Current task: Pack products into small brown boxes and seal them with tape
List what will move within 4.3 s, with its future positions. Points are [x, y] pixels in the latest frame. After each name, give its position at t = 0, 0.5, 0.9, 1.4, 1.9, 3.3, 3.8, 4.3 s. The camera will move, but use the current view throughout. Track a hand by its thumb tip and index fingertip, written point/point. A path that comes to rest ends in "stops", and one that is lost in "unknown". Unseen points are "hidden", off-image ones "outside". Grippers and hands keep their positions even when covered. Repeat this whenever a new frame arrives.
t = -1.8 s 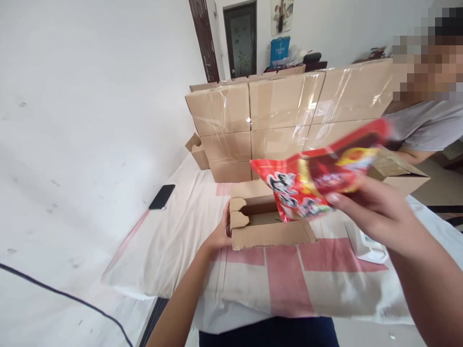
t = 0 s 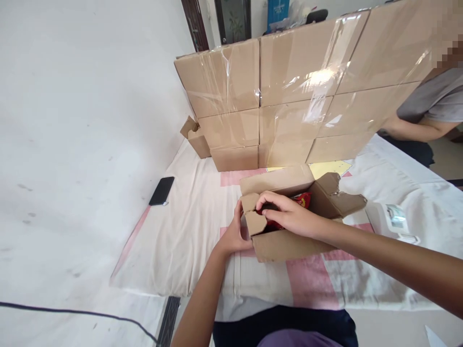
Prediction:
small brown cardboard box: [295, 216] [292, 212] [291, 215] [288, 200] [293, 212] hidden [294, 216] [294, 216]
left hand: [263, 250]/[239, 196] [261, 250]/[246, 208] [256, 232]/[252, 212] [249, 206]/[242, 187] [259, 221]/[260, 213] unknown

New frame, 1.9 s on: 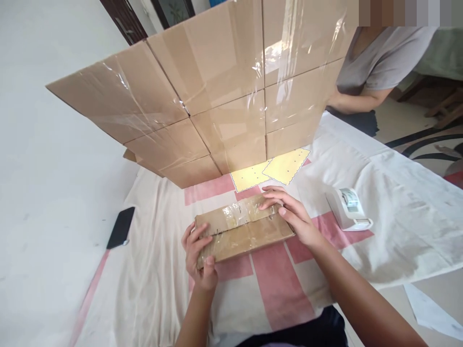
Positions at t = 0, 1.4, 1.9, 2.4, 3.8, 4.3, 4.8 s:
small brown cardboard box: [243, 231] hidden [237, 243] [237, 243] [237, 243] [237, 243] [237, 234]
right hand: [277, 208]/[263, 197] [323, 202]/[320, 194] [391, 216]/[380, 219] [363, 211]/[367, 223] [386, 267]/[389, 279] [264, 307]/[259, 297] [249, 245]/[240, 221]

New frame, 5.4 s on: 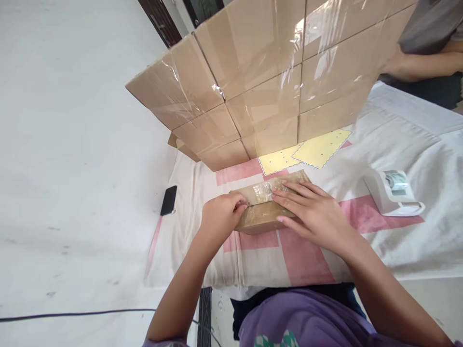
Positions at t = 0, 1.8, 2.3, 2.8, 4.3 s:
small brown cardboard box: [269, 203] [432, 96] [326, 160] stops
small brown cardboard box with ragged flaps: [182, 147] [182, 147] [182, 147] [185, 138] [168, 146]
white patterned snack packet: hidden hidden hidden [203, 140] [192, 143]
left hand: [242, 205]/[246, 203] [234, 241]/[236, 226] [184, 188]/[175, 187] [194, 149]/[182, 150] [189, 154]/[167, 160]
right hand: [279, 215]/[272, 197] [386, 115]/outside [209, 181]/[205, 170] [186, 159]/[184, 148] [188, 153]/[186, 145]

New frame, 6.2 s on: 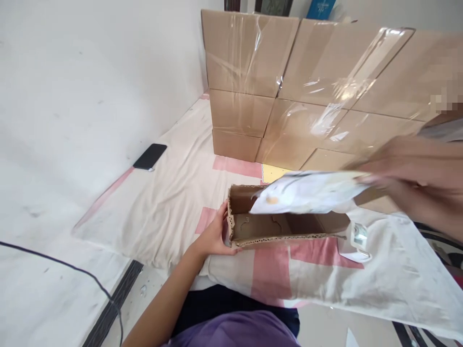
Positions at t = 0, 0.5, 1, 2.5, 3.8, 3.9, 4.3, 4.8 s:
small brown cardboard box with ragged flaps: [286, 218] [282, 238] [279, 231] [263, 227] [270, 218] stops
white patterned snack packet: hidden [257, 231] [270, 227] hidden hidden hidden hidden hidden
left hand: [241, 252]/[233, 201] [238, 260]/[229, 200] [242, 259]/[233, 208] [240, 209]/[241, 194] unknown

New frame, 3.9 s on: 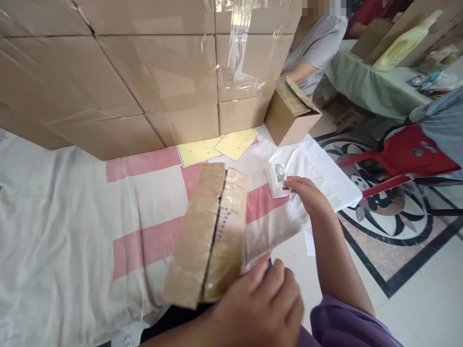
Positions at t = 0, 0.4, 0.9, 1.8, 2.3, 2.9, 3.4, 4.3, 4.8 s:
left hand: [291, 293]/[305, 285] [237, 288]/[255, 275] [290, 196]/[281, 164] [295, 195]/[281, 166] [294, 193]/[282, 167] [290, 193]/[281, 167] [288, 205]/[283, 166] [289, 193]/[280, 164] [286, 195]/[279, 163]
right hand: [283, 182]/[284, 186] [283, 183]/[284, 187] [284, 187]/[288, 192] [289, 199]/[286, 202] [288, 199]/[284, 205] [289, 198]/[285, 205] [289, 198]/[282, 203] stops

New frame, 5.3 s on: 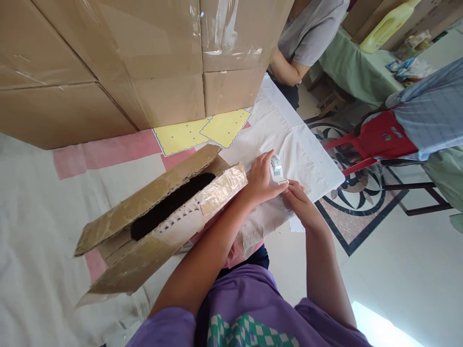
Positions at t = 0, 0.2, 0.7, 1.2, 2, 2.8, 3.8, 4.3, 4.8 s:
small brown cardboard box with ragged flaps: [161, 220] [161, 220] [161, 220] [161, 220] [161, 220] [161, 222] [167, 211] [177, 211] [383, 176]
left hand: [283, 183]/[277, 151] [284, 182]/[276, 151] [285, 182]/[276, 152] [284, 175]/[274, 152] [291, 213]/[289, 196] [126, 329]/[138, 341] [122, 228]/[102, 223] [111, 214]/[114, 202] [118, 247]/[136, 230]
right hand: [283, 187]/[276, 190] [283, 187]/[275, 189] [283, 186]/[276, 190] [283, 187]/[277, 194] [295, 213]/[292, 217] [177, 209]/[154, 195] [178, 199]/[160, 187] [210, 216]/[214, 154] [393, 210]/[454, 180]

